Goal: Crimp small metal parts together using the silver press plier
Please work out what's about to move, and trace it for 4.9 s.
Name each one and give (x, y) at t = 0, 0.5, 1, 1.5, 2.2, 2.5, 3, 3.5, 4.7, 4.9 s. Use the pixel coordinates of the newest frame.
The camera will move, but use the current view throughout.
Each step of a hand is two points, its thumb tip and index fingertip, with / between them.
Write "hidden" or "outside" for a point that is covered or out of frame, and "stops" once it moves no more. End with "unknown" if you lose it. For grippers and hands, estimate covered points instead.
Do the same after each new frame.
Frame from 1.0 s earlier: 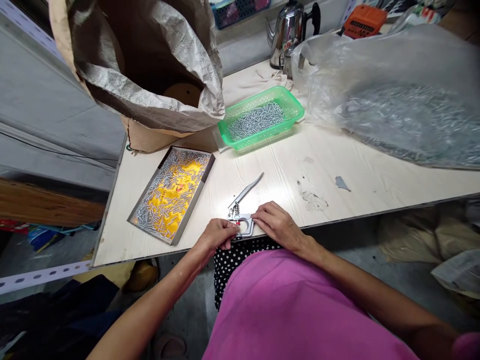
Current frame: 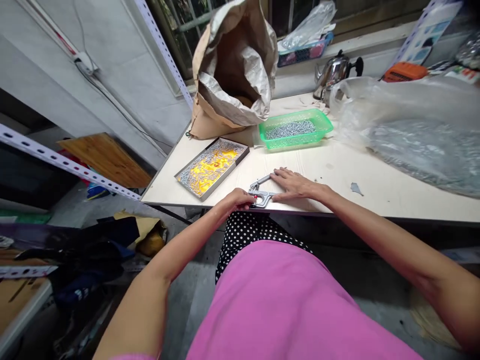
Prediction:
silver press plier: (262, 191) (259, 192) (262, 191) (263, 192) (272, 187) (275, 187) (274, 187) (260, 190) (259, 186) (259, 186)
left hand: (258, 201)/(254, 205) (258, 202)/(252, 205) (258, 199)/(252, 202) (260, 197)/(254, 201) (273, 193)/(276, 174) (278, 191)/(279, 179) (277, 190)/(277, 181) (296, 213)/(291, 199) (207, 160)/(209, 163) (208, 161)/(210, 166)
right hand: (272, 200)/(270, 177) (269, 197)/(269, 177) (273, 198)/(267, 173) (273, 195)/(274, 178) (283, 195)/(282, 178) (285, 189)/(285, 179) (281, 189)/(283, 181) (279, 170)/(280, 171) (261, 128)/(261, 131) (279, 112)/(284, 102)

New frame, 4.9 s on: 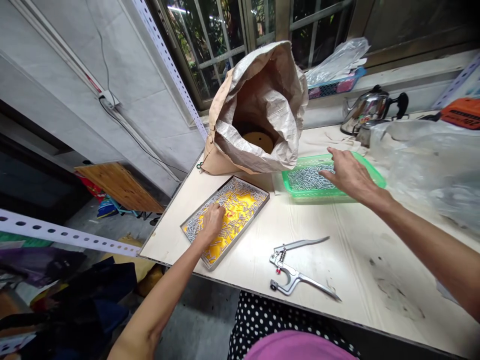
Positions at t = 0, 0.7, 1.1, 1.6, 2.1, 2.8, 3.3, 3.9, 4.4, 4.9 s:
silver press plier: (293, 268) (294, 262) (293, 262) (294, 265) (292, 267) (301, 270) (308, 271) (289, 264) (288, 259) (284, 256)
left hand: (222, 211)/(224, 216) (266, 250)/(265, 253) (285, 272)/(278, 276) (283, 276)/(276, 283) (281, 280)/(276, 287) (306, 285)/(312, 258) (317, 281)/(310, 273) (334, 319)/(332, 288) (344, 343)/(333, 303) (236, 227)/(238, 225)
right hand: (317, 166)/(323, 153) (320, 287)/(309, 280) (321, 287)/(311, 281) (322, 287)/(312, 278) (312, 289)/(306, 248) (318, 291)/(310, 251) (321, 280)/(325, 278) (323, 257)/(323, 255) (275, 280)/(279, 280) (268, 276)/(271, 278)

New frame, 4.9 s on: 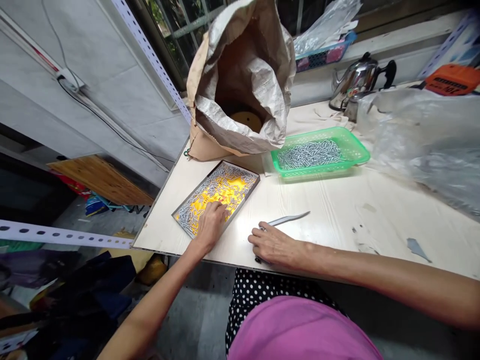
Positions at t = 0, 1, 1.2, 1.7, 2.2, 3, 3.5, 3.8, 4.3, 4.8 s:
silver press plier: (274, 232) (278, 235) (275, 236) (276, 236) (277, 237) (275, 238) (276, 242) (279, 243) (289, 243) (299, 243)
left hand: (226, 210)/(228, 208) (228, 198)/(227, 205) (227, 202)/(226, 208) (259, 225)/(256, 228) (264, 244)/(260, 249) (270, 255)/(259, 263) (269, 256)/(260, 261) (270, 255)/(260, 261) (288, 256)/(291, 229) (300, 257)/(293, 239)
right hand: (259, 251)/(263, 252) (293, 249)/(293, 249) (302, 255)/(297, 254) (298, 254)/(297, 254) (299, 253)/(297, 253) (298, 254)/(297, 254) (292, 257)/(285, 220) (292, 253)/(285, 226) (303, 261)/(294, 225) (311, 257)/(313, 248)

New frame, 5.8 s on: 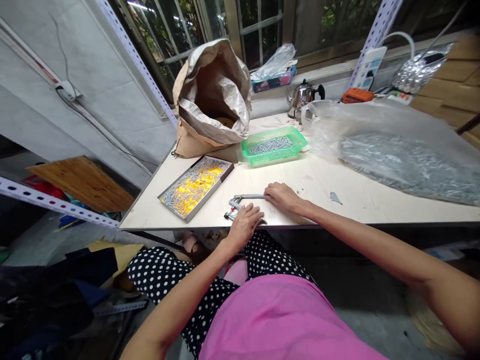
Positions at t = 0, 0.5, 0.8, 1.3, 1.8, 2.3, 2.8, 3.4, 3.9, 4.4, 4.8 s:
left hand: (262, 221)/(265, 217) (265, 227)/(261, 213) (264, 232)/(261, 219) (263, 230)/(259, 210) (203, 185)/(201, 189) (221, 201)/(221, 204) (229, 211)/(225, 218) (229, 216)/(227, 221) (228, 212)/(226, 217) (247, 211)/(249, 194) (250, 206)/(247, 204)
right hand: (267, 196)/(267, 196) (227, 214)/(229, 217) (217, 206)/(215, 209) (253, 136)/(254, 120) (244, 215)/(240, 210) (246, 212)/(245, 212) (246, 213)/(248, 213) (249, 217)/(244, 192) (246, 211)/(241, 196) (255, 214)/(253, 194) (253, 204)/(255, 204)

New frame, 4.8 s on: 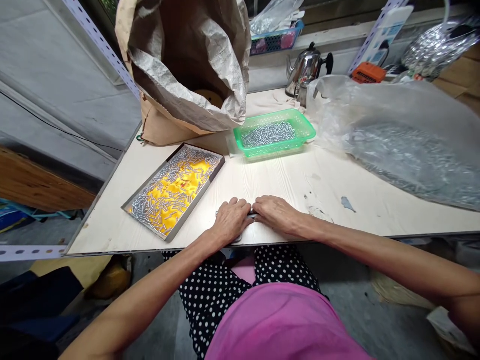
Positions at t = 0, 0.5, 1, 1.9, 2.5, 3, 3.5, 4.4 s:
silver press plier: (250, 215) (235, 219) (232, 217) (229, 218) (230, 225) (233, 220) stops
small metal pin: hidden hidden hidden hidden hidden (202, 203) (222, 235) (223, 238)
left hand: (252, 220)/(247, 216) (263, 241)/(260, 221) (276, 255)/(264, 228) (276, 256)/(265, 230) (177, 195)/(183, 195) (201, 207)/(202, 206) (228, 234)/(219, 240) (231, 238)/(216, 244)
right hand: (256, 216)/(258, 216) (256, 212)/(256, 207) (223, 237)/(225, 236) (212, 241)/(217, 240) (249, 137)/(246, 129) (249, 230)/(248, 230) (249, 227)/(252, 231) (251, 235)/(243, 200)

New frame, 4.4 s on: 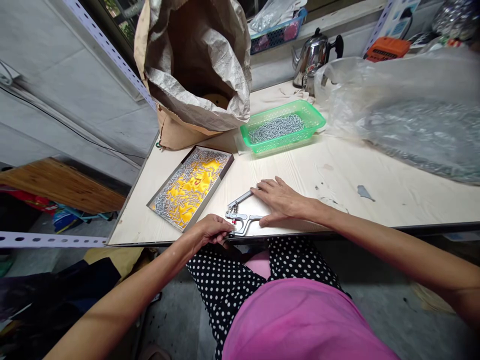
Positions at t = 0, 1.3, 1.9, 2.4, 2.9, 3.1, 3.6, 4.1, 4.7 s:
silver press plier: (243, 212) (257, 209) (244, 214) (242, 207) (234, 196) (238, 196) (262, 203) (257, 201) (257, 201)
small metal pin: (233, 228) hidden hidden hidden hidden hidden (219, 209) hidden hidden
left hand: (241, 228)/(228, 233) (263, 212)/(254, 210) (286, 241)/(277, 218) (290, 249)/(284, 223) (266, 250)/(268, 246) (231, 239)/(236, 240) (214, 224)/(220, 223) (204, 225)/(210, 222) (201, 191)/(204, 197)
right hand: (261, 225)/(251, 192) (265, 209)/(268, 212) (261, 194)/(263, 194) (251, 187)/(248, 187) (247, 181)/(244, 181) (250, 180)/(248, 182) (272, 185)/(269, 186) (226, 213)/(227, 216) (248, 147)/(248, 146)

